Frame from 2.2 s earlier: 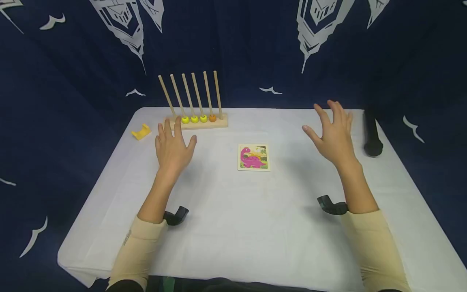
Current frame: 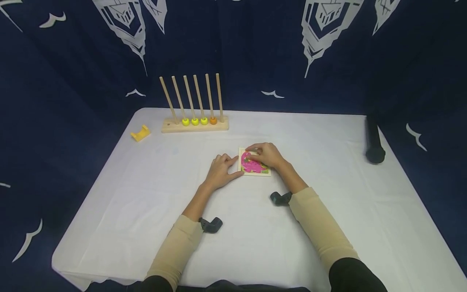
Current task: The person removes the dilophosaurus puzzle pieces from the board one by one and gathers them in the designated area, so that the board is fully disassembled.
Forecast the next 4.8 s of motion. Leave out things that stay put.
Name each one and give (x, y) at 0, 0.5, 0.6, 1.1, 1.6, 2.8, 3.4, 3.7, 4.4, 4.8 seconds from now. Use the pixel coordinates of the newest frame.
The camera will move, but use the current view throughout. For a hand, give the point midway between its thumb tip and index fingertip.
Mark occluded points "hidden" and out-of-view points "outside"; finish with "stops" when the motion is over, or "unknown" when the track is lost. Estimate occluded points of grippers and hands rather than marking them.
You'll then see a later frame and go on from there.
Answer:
puzzle piece with pink dinosaur head: (246, 155) (246, 155) (246, 155) (246, 155) (246, 155) (246, 154) (246, 154) (251, 150) (293, 153) (294, 154)
right hand: (252, 154) (251, 153) (251, 152) (251, 153) (252, 153) (251, 153) (252, 151) (257, 148) (300, 152) (302, 153)

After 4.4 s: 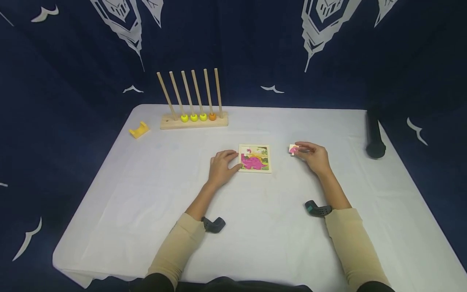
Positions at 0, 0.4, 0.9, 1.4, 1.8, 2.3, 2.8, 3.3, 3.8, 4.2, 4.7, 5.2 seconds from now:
right hand: (300, 147) (303, 149) (301, 151) (282, 147) (262, 146) (260, 151) (260, 151) (260, 150) stops

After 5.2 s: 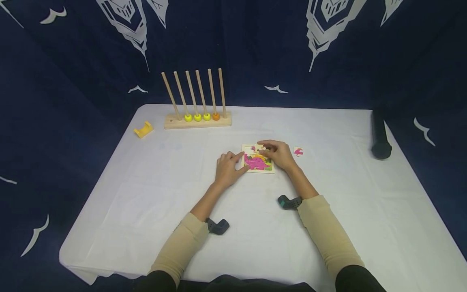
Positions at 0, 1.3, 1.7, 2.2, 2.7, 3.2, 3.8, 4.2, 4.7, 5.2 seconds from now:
pale puzzle piece with pink snout tip: (258, 148) (314, 150) stops
right hand: (264, 147) (321, 150) (320, 150) (319, 150) (306, 145) (273, 149) (270, 152) (266, 152) stops

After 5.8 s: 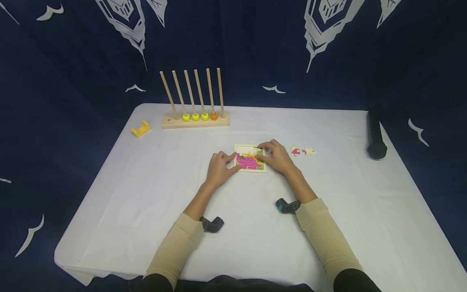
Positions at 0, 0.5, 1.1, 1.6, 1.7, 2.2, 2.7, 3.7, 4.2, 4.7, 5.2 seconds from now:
corner puzzle piece with green foliage: (258, 151) (258, 150) (257, 150) (257, 150) (257, 150) (266, 145) (319, 147) (321, 153) stops
right hand: (262, 152) (262, 151) (262, 149) (262, 149) (262, 149) (273, 144) (324, 144) (328, 150) (315, 144) (265, 145) (248, 156)

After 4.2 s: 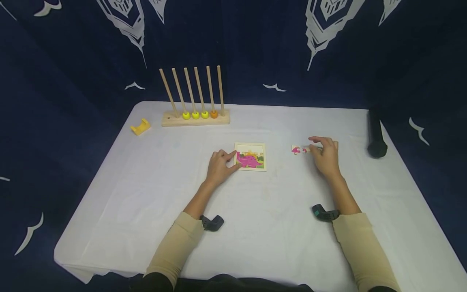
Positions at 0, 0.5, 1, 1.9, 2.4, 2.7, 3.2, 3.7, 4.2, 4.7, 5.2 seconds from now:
pink and green dinosaur neck puzzle piece: (242, 157) (242, 157) (242, 157) (241, 155) (242, 154) (251, 151) (293, 157) (296, 160) stops
right hand: (315, 142) (265, 144) (248, 155) (249, 154) (249, 153) (260, 149) (301, 156) (305, 158) (306, 157) (281, 149) (257, 150)

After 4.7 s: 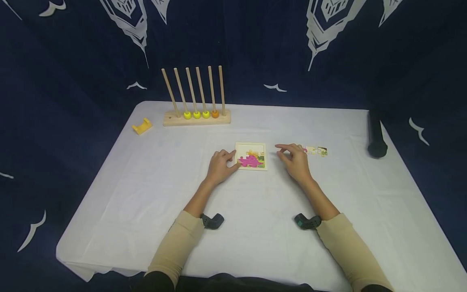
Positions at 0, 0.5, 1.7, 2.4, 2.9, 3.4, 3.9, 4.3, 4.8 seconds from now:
pink and orange dinosaur back puzzle piece: (251, 157) (251, 157) (251, 154) (254, 152) (292, 154) (313, 161) stops
right hand: (282, 149) (258, 150) (255, 153) (260, 149) (299, 150) (320, 157) (319, 160) (311, 155) (275, 152)

